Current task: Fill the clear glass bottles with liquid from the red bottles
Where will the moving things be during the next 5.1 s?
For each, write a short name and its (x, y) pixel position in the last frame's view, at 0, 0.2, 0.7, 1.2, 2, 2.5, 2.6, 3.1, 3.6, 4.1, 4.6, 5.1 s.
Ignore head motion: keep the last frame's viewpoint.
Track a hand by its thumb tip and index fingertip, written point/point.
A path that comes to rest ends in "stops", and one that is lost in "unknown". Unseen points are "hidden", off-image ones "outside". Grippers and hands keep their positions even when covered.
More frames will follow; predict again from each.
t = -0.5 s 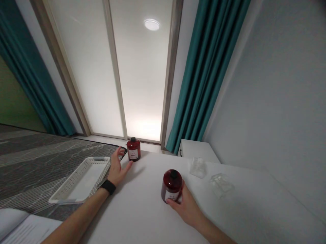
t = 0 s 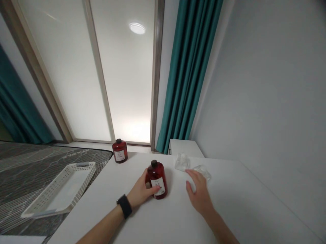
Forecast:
red bottle with white label: (157, 180) (153, 180) (157, 180) (149, 172) stops
square clear glass bottle: (202, 173) (208, 175) (201, 177) (165, 192) (163, 195) (165, 199) stops
translucent pump top with tube: hidden hidden (201, 173) (166, 190) hidden hidden hidden hidden hidden hidden hidden hidden
black bottle cap: (154, 163) (151, 160) (158, 168) (149, 159) stops
left hand: (161, 186)/(158, 169) (154, 183)/(153, 169) (159, 189)/(157, 169) (146, 175)/(138, 159) (164, 206)/(161, 187) (164, 213)/(162, 187) (163, 213)/(162, 188) (164, 214)/(161, 190) (165, 214)/(162, 190) (164, 213)/(163, 190) (165, 214)/(162, 191) (165, 215)/(163, 186)
right hand: (188, 181)/(185, 171) (205, 171)/(210, 164) (197, 178)/(201, 166) (169, 204)/(171, 177) (164, 188)/(163, 184) (160, 197)/(159, 192) (160, 199)/(160, 194) (160, 190)/(163, 181) (172, 191)/(160, 191) (167, 191)/(160, 197) (162, 199)/(162, 202) (164, 192)/(155, 184)

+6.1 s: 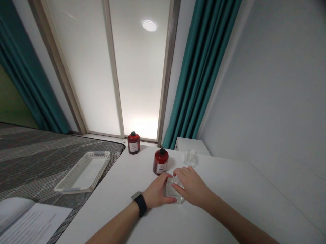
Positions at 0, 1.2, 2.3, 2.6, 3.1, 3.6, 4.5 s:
translucent pump top with tube: hidden (186, 171) (190, 170) (192, 171) (195, 185) (196, 189) (205, 176)
right hand: (174, 182)/(174, 179) (186, 174)/(185, 170) (189, 172)/(189, 169) (190, 174)/(191, 170) (195, 184)/(196, 180) (195, 190)/(196, 190) (203, 177)/(203, 172)

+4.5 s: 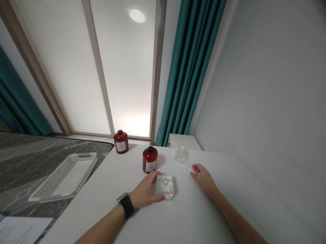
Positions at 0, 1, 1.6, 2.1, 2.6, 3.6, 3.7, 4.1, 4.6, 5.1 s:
black bottle cap: (150, 149) (150, 149) (150, 150) (152, 152) (150, 155) (153, 153) (152, 153) (152, 151) (184, 170) (194, 175)
left hand: (163, 199)/(162, 178) (163, 202)/(161, 172) (152, 167)/(141, 150) (154, 172)/(147, 155) (153, 175)/(148, 155) (154, 174)/(149, 154) (154, 175)/(149, 155) (154, 175)/(149, 155) (153, 174)/(149, 155) (154, 172)/(149, 156)
right hand: (193, 172)/(192, 167) (194, 171)/(194, 164) (163, 159)/(158, 157) (147, 153)/(149, 152) (155, 154)/(146, 159) (151, 154)/(150, 151) (153, 154)/(149, 154) (152, 153)/(148, 153) (184, 172)/(183, 171) (195, 177)/(194, 171)

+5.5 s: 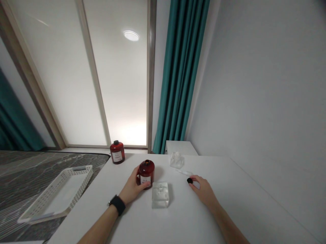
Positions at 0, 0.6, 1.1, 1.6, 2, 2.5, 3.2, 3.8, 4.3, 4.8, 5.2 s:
red bottle with white label: (146, 174) (145, 176) (142, 181) (142, 180) (145, 183) (143, 189) stops
square clear glass bottle: (160, 195) (160, 195) (160, 195) (168, 187) (167, 189) (166, 191) (165, 190) (166, 188) (166, 185) (164, 183) (164, 182)
left hand: (149, 181)/(145, 165) (148, 184)/(145, 165) (146, 188)/(144, 169) (143, 195)/(143, 169) (145, 194)/(146, 172) (143, 203)/(146, 176) (144, 206)/(146, 178) stops
right hand: (192, 183)/(189, 179) (175, 211)/(176, 177) (160, 207)/(160, 183) (167, 196)/(169, 177) (166, 199)/(168, 176) (167, 204)/(167, 175) (167, 204)/(165, 173) (167, 201)/(164, 169) (168, 199)/(162, 167) (167, 196)/(159, 164) (166, 195)/(158, 164)

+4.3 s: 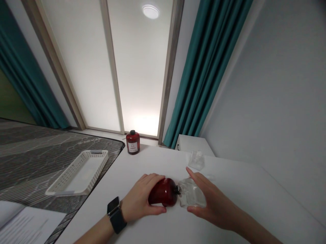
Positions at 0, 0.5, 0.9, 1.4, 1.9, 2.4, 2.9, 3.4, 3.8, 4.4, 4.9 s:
square clear glass bottle: (192, 193) (192, 191) (192, 191) (192, 190) (192, 191) (193, 191) (192, 191) (193, 192) (194, 193) (198, 197) (198, 198)
left hand: (164, 212)/(166, 180) (166, 211)/(165, 178) (166, 212)/(165, 178) (166, 211)/(165, 178) (166, 210)/(165, 179) (167, 211)/(166, 179) (166, 211)/(165, 179) (166, 213)/(166, 180) (167, 214)/(166, 181) (170, 217)/(169, 184) (170, 217)/(169, 184)
right hand: (192, 208)/(185, 168) (192, 205)/(183, 166) (191, 205)/(182, 165) (192, 205)/(182, 165) (192, 206)/(181, 165) (192, 205)/(181, 165) (193, 206)/(181, 165) (194, 208)/(182, 166) (196, 211)/(183, 167) (200, 215)/(186, 170) (201, 216)/(186, 170)

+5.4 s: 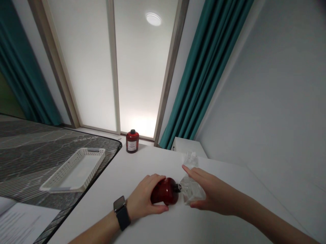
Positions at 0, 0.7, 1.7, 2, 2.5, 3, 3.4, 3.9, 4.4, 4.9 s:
square clear glass bottle: (193, 191) (192, 190) (192, 191) (192, 190) (191, 188) (190, 187) (190, 186) stops
right hand: (193, 206)/(181, 166) (193, 205)/(180, 166) (193, 206)/(180, 165) (193, 207)/(180, 165) (192, 206)/(179, 162) (192, 205)/(178, 163) (190, 204)/(177, 162) (190, 203)/(176, 161) stops

